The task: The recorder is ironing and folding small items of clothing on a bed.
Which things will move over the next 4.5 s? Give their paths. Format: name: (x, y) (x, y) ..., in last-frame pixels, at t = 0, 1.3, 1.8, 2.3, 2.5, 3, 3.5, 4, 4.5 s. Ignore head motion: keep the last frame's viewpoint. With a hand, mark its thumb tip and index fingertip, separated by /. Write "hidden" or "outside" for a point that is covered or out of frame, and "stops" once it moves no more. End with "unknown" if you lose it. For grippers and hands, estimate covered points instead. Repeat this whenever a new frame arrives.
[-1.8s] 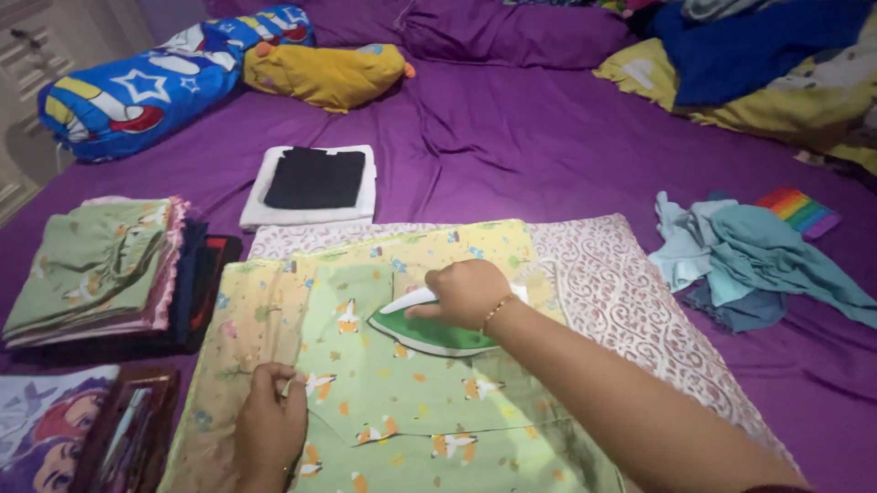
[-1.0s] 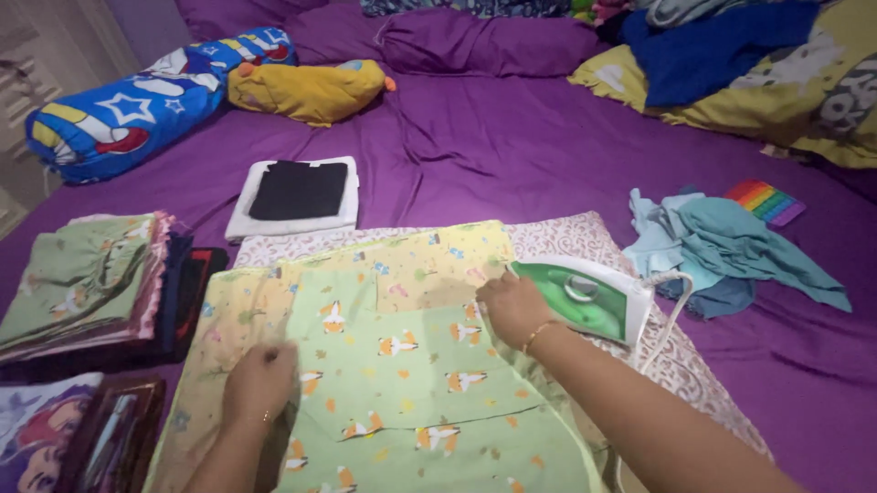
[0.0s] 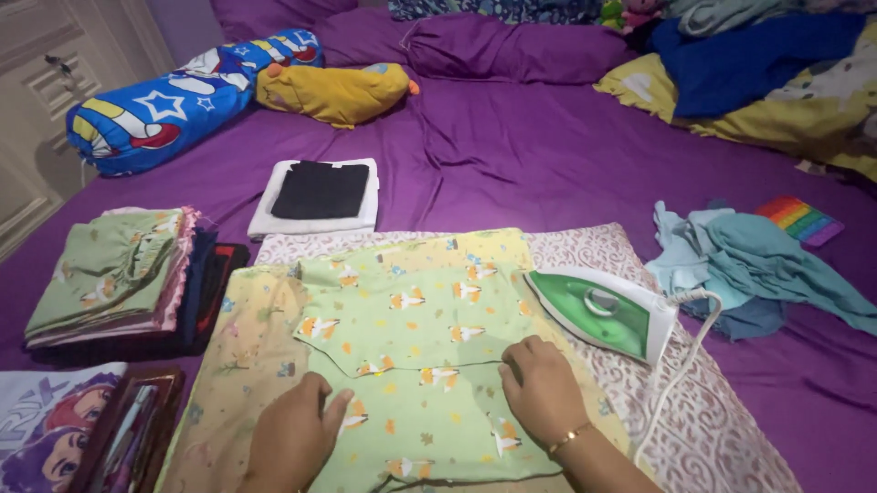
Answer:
green and white iron: (603, 312) (603, 312) (603, 312) (603, 312) (603, 312) (603, 312) (600, 316) (394, 437) (320, 456)
light green fox-print shirt: (418, 363) (422, 341) (425, 340) (421, 355) (422, 362) (423, 364) (423, 366) (420, 346) (420, 346)
left hand: (347, 397)/(321, 400) (270, 327)/(311, 358) (297, 392)/(295, 410) (308, 440)/(288, 449) (323, 446)/(290, 415) (365, 425)/(319, 362) (314, 395)/(285, 375) (278, 346)/(253, 319) (207, 328)/(194, 311)
right hand: (501, 372)/(507, 362) (534, 332)/(528, 339) (550, 376)/(546, 328) (544, 380)/(545, 349) (541, 393)/(541, 349) (465, 425)/(532, 363) (575, 280)/(615, 281) (380, 423)/(428, 394) (290, 462)/(345, 415)

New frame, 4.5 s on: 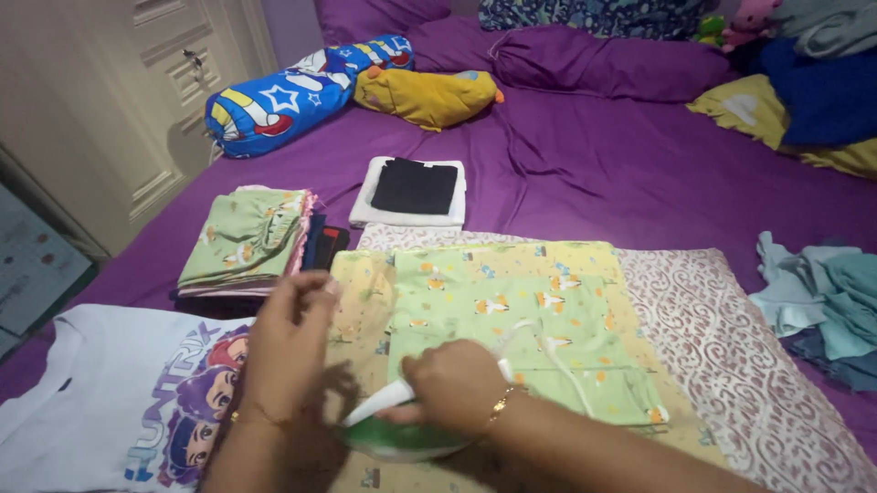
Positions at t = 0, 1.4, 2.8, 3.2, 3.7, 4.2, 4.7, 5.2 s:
green and white iron: (418, 422) (691, 322) (691, 322) (666, 328) (446, 342) (419, 367) (478, 330) (648, 322)
light green fox-print shirt: (521, 336) (499, 339) (492, 373) (512, 368) stops
left hand: (330, 291)/(318, 276) (410, 276)/(375, 274) (387, 312)/(364, 305) (394, 377)/(368, 384) (382, 408)/(366, 416) (311, 370)/(305, 369) (413, 327)/(404, 304) (452, 369)/(433, 323)
right hand: (386, 423)/(433, 391) (627, 275)/(631, 250) (543, 348)/(584, 302) (651, 283)/(683, 293) (420, 320)/(458, 310) (386, 350)/(428, 338) (447, 313)/(478, 300) (625, 305)/(659, 304)

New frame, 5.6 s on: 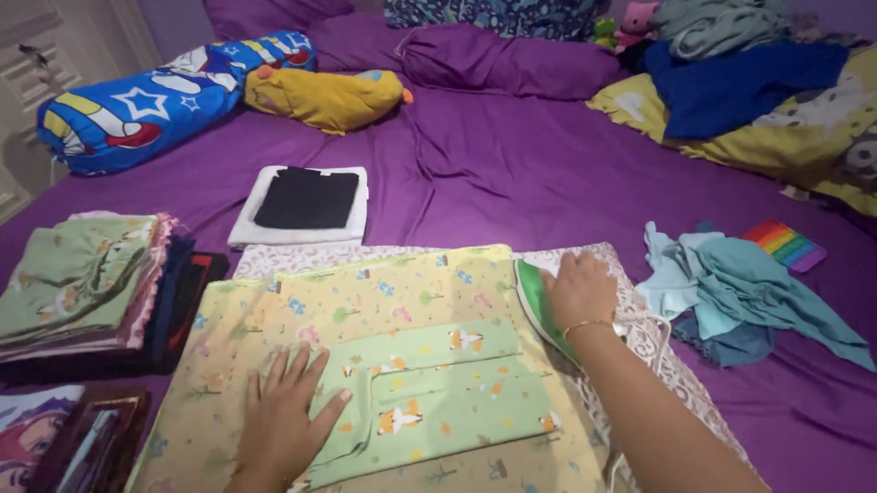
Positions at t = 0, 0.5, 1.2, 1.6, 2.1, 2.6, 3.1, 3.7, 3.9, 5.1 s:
light green fox-print shirt: (428, 396) (420, 393) (414, 393) (415, 393) (412, 393) (416, 394) (415, 393) (344, 396) (339, 407) (340, 406)
left hand: (344, 397)/(322, 350) (349, 395)/(321, 349) (355, 400)/(322, 344) (355, 399)/(322, 344) (354, 400)/(322, 343) (356, 400)/(323, 343) (357, 399)/(324, 344) (273, 362)/(323, 365) (300, 379)/(333, 377) (371, 420)/(333, 348)
right hand: (541, 275)/(573, 276) (496, 309)/(507, 315) (498, 319)/(513, 316) (509, 311)/(504, 308) (493, 310)/(495, 297) (475, 362)/(520, 349) (506, 326)/(495, 339) (341, 357)/(338, 358) (386, 347)/(378, 341) (381, 338)/(374, 323)

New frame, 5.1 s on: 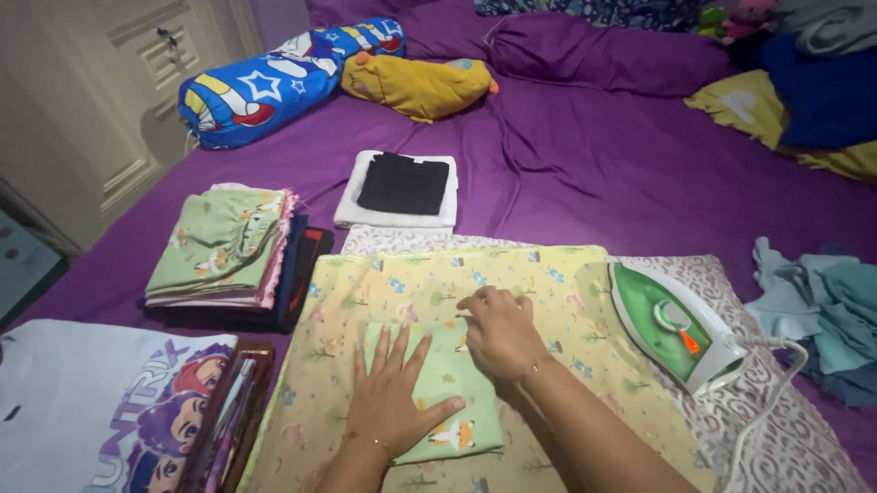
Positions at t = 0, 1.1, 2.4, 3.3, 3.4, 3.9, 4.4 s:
green and white iron: (674, 326) (674, 326) (664, 311) (391, 360) (379, 355) (415, 339) (479, 431)
light green fox-print shirt: (436, 388) (429, 386) (416, 397) stops
left hand: (464, 405)/(428, 332) (463, 405)/(427, 336) (349, 366)/(345, 361) (291, 346)/(292, 344) (280, 346)/(290, 345) (279, 350)/(293, 347) (307, 333)/(303, 337)
right hand: (474, 328)/(467, 313) (468, 468)/(474, 451) (621, 312)/(673, 264) (365, 345)/(409, 327) (346, 335)/(393, 324) (375, 303)/(421, 301) (461, 433)/(497, 396)

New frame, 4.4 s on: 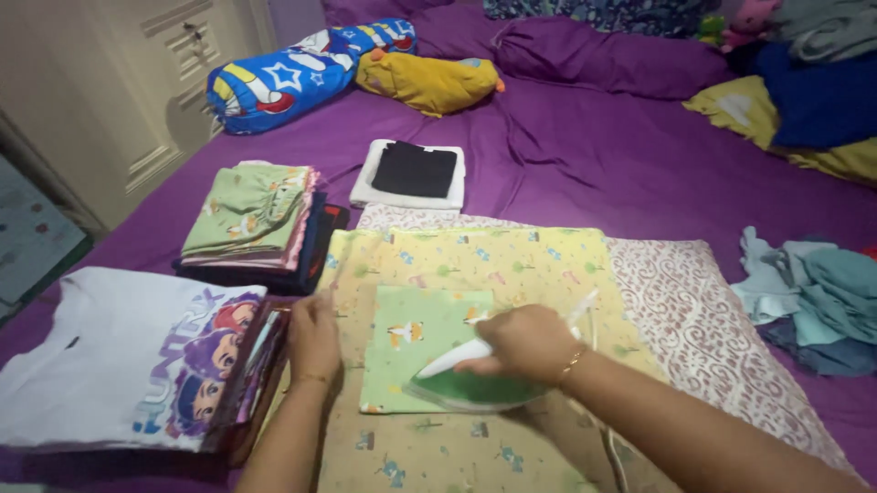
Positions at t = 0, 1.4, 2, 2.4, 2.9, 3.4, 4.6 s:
green and white iron: (480, 377) (577, 318) (452, 308) (434, 312) (465, 336) (495, 384) (627, 306)
light green fox-print shirt: (428, 346) (471, 342) (458, 336) (463, 335) (484, 335) (484, 335) (487, 325)
left hand: (326, 295)/(321, 301) (405, 345)/(386, 331) (416, 348)/(389, 344) (428, 395)/(401, 406) (387, 408)/(368, 416) (388, 359)/(386, 375) (459, 307)/(473, 308)
right hand: (464, 380)/(496, 352) (561, 269)/(594, 290) (415, 277)/(452, 278) (403, 297)/(440, 284) (437, 320)/(477, 312) (489, 382)/(515, 349) (555, 308)/(522, 306)

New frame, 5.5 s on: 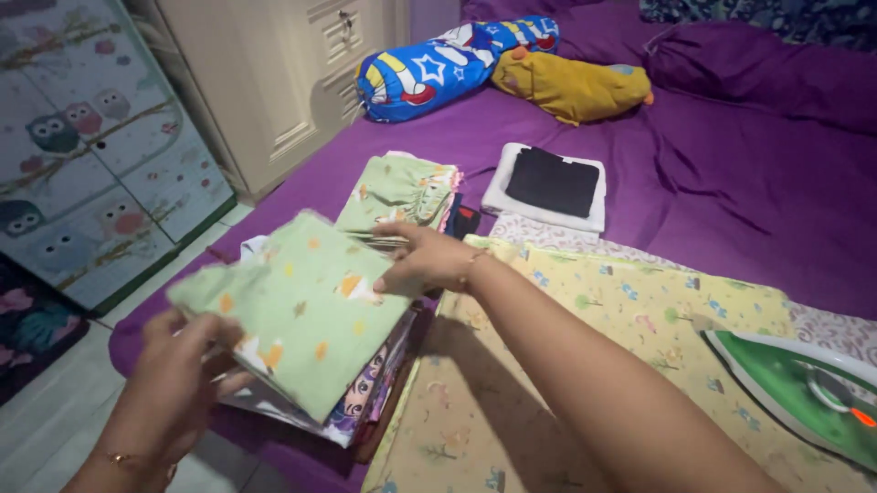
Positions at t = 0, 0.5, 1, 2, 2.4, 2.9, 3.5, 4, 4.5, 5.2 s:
light green fox-print shirt: (302, 308) (294, 330) (297, 331) (288, 340) (288, 340) hidden hidden hidden hidden hidden
left hand: (221, 329)/(220, 322) (209, 358)/(179, 347) (317, 316)/(325, 274) (542, 347)/(535, 304) (709, 384)/(707, 339) outside outside outside outside outside
right hand: (381, 288)/(371, 235) (367, 271)/(362, 247) (309, 349)/(315, 285) (587, 367)/(644, 321) (734, 397)/(777, 348) outside outside outside outside outside

